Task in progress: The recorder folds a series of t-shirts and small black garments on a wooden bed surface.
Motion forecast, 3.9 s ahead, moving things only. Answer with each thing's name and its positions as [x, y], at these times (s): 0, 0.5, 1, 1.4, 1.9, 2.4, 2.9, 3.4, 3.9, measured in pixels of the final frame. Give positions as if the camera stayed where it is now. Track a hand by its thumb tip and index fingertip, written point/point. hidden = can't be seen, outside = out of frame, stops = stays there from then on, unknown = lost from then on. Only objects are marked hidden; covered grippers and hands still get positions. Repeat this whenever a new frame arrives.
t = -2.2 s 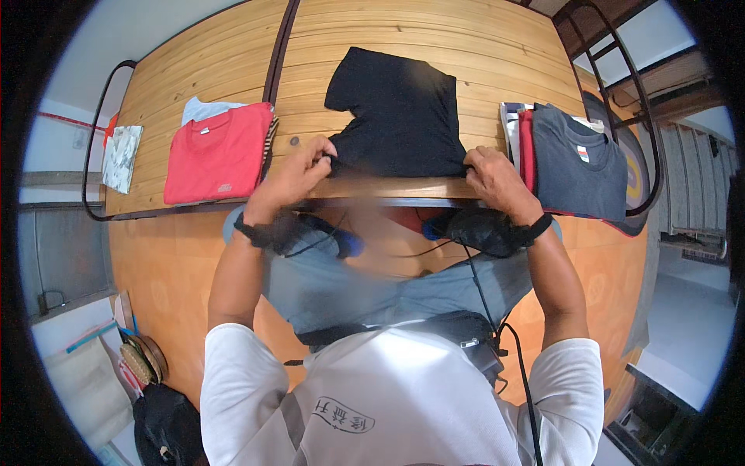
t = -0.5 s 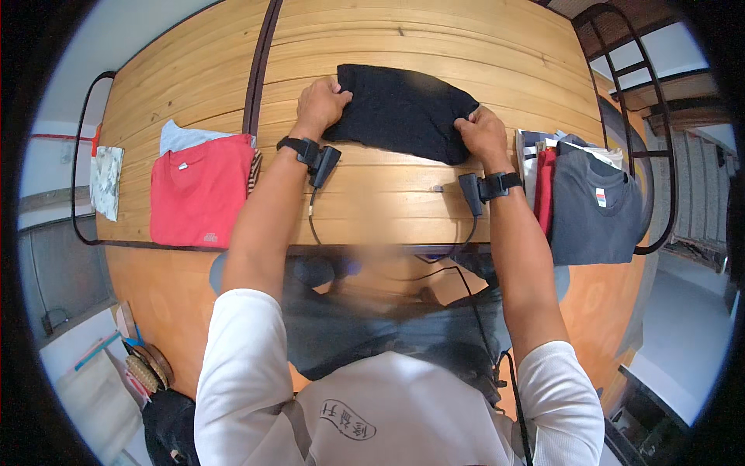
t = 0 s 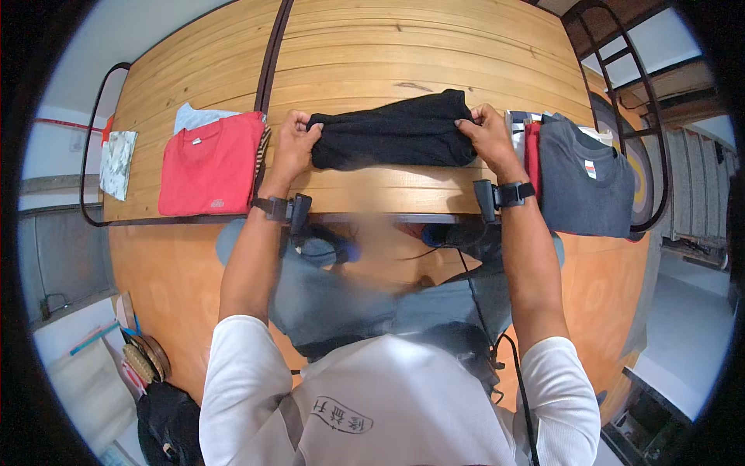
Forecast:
left hand: [323, 124]/[314, 122] [352, 161]/[342, 143] [361, 174]/[361, 156] [350, 155]/[352, 142] [344, 129]/[331, 122] [347, 117]/[338, 107] [330, 100]/[320, 86] [381, 151]/[363, 108] [389, 167]/[372, 118]
right hand: [457, 123]/[467, 121] [444, 133]/[455, 114] [449, 127]/[473, 113] [451, 128]/[466, 129] [456, 135]/[466, 126] [455, 136]/[463, 121] [460, 128]/[474, 114] [432, 126]/[448, 100] [431, 137]/[452, 109]

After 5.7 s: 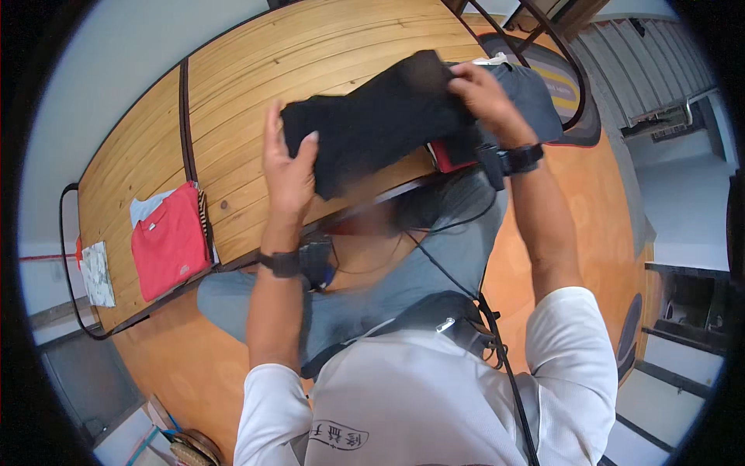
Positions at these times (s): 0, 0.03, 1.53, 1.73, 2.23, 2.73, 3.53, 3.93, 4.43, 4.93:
small black garment: [375, 125] [389, 119] [457, 120] [444, 138] stops
red t-shirt: [170, 242] [170, 242] [170, 242] [170, 242] [170, 242] [169, 248] [160, 236] [107, 220] [195, 286] [226, 216]
left hand: [310, 137]/[275, 105] [324, 128]/[290, 92] [462, 142]/[441, 106] [336, 122]/[315, 104] [202, 198]/[180, 199] [179, 201]/[170, 201] [126, 220]/[127, 206] [50, 290]/[51, 233] [103, 239]/[114, 224] [125, 171]/[133, 161]
right hand: [442, 85]/[439, 79] [462, 81]/[458, 74] [494, 96]/[509, 81] [446, 94]/[460, 68] [378, 119]/[383, 84] [355, 177]/[349, 150] [334, 192]/[324, 168] [262, 153]/[250, 113] [250, 195]/[239, 155] [272, 145]/[275, 142]

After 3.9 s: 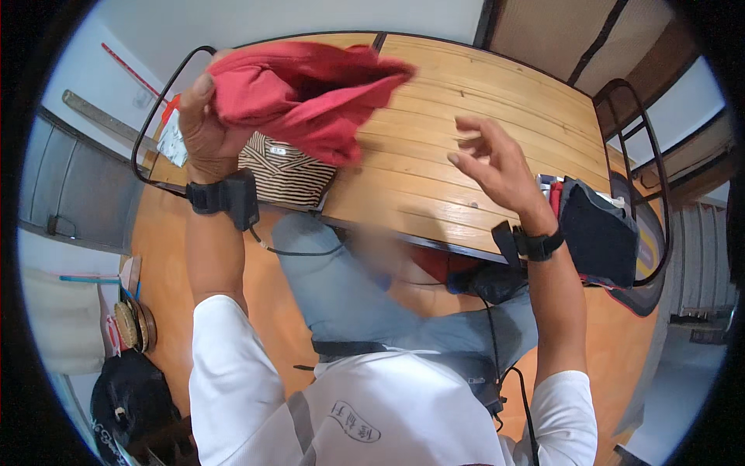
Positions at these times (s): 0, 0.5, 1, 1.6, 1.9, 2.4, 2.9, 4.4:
red t-shirt: [305, 96] [408, 211] [407, 183] [436, 195] [451, 188] [458, 193] [437, 172] [436, 143]
left hand: [189, 85]/[236, 50] [359, 108]/[353, 107] [353, 79]/[361, 79] [393, 147]/[384, 134] [406, 172]/[392, 165] [411, 176]/[399, 177] [325, 104]/[323, 106] [222, 38]/[215, 36]
right hand: [453, 161]/[458, 127] [429, 183]/[423, 147] [457, 161]/[451, 159] [488, 121]/[470, 125] [505, 112]/[488, 116] [505, 117]/[487, 121] [527, 133]/[532, 139] [635, 126]/[627, 111]

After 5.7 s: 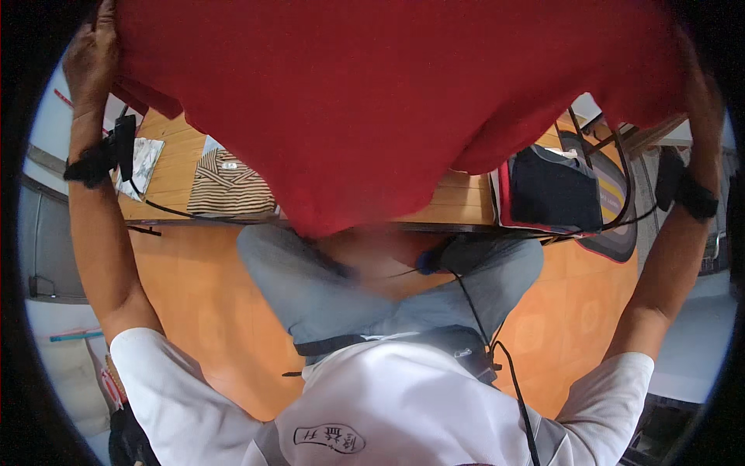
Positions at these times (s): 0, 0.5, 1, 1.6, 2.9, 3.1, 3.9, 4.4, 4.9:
red t-shirt: hidden hidden [392, 107] [378, 117] [373, 136] [375, 134] [378, 135] stops

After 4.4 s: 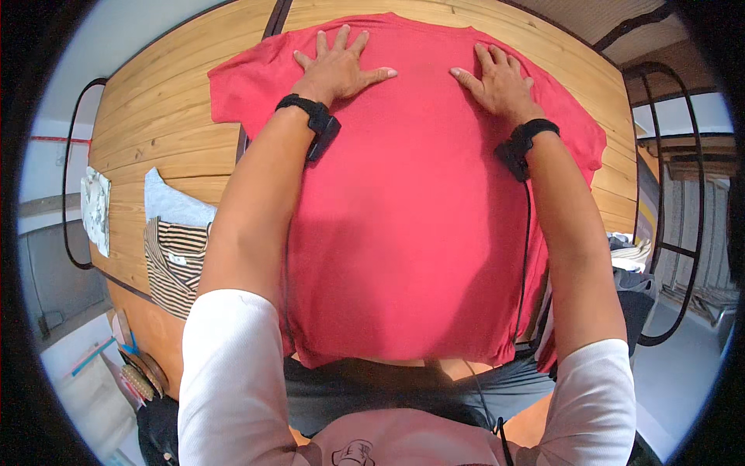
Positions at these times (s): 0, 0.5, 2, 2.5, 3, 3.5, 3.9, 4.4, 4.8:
red t-shirt: [410, 186] [408, 190] [409, 273] [409, 273] [409, 273] [409, 273] [407, 263] [403, 282] [393, 279]
left hand: [393, 77]/[361, 34] [385, 73]/[354, 26] [299, 277]/[290, 216] [280, 319]/[292, 253] [297, 324]/[294, 256] [461, 349]/[464, 309] [476, 339]/[479, 312] [495, 353]/[484, 318] [491, 330]/[475, 324]
right hand: [453, 73]/[479, 47] [462, 73]/[483, 39] [493, 281]/[517, 252] [484, 321]/[510, 275] [486, 322]/[509, 281] [515, 293]/[532, 277] [508, 290]/[524, 281] [504, 288]/[502, 295] [497, 292]/[502, 299]

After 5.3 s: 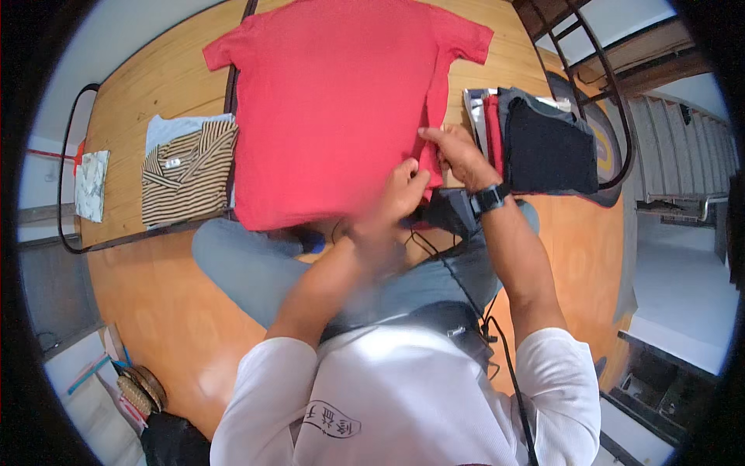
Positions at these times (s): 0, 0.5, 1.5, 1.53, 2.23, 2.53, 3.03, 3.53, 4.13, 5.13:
red t-shirt: [335, 107] [332, 112] [339, 109] [339, 109] [344, 109] [345, 101] [349, 85] [348, 77] [338, 68] [306, 90]
left hand: [422, 173]/[418, 181] [415, 165]/[428, 169] [464, 193]/[458, 171] [463, 189]/[458, 172] [449, 187]/[441, 182] [440, 182]/[434, 181] [434, 208]/[431, 205] [438, 219]/[434, 216] [439, 216]/[431, 212] [414, 215]/[407, 197]
right hand: [422, 131]/[432, 139] [426, 146]/[428, 156] [462, 162]/[465, 150] [461, 161]/[463, 148] [461, 161]/[466, 163] [486, 46]/[492, 53] [489, 39]/[500, 32] [483, 40]/[488, 34] outside outside

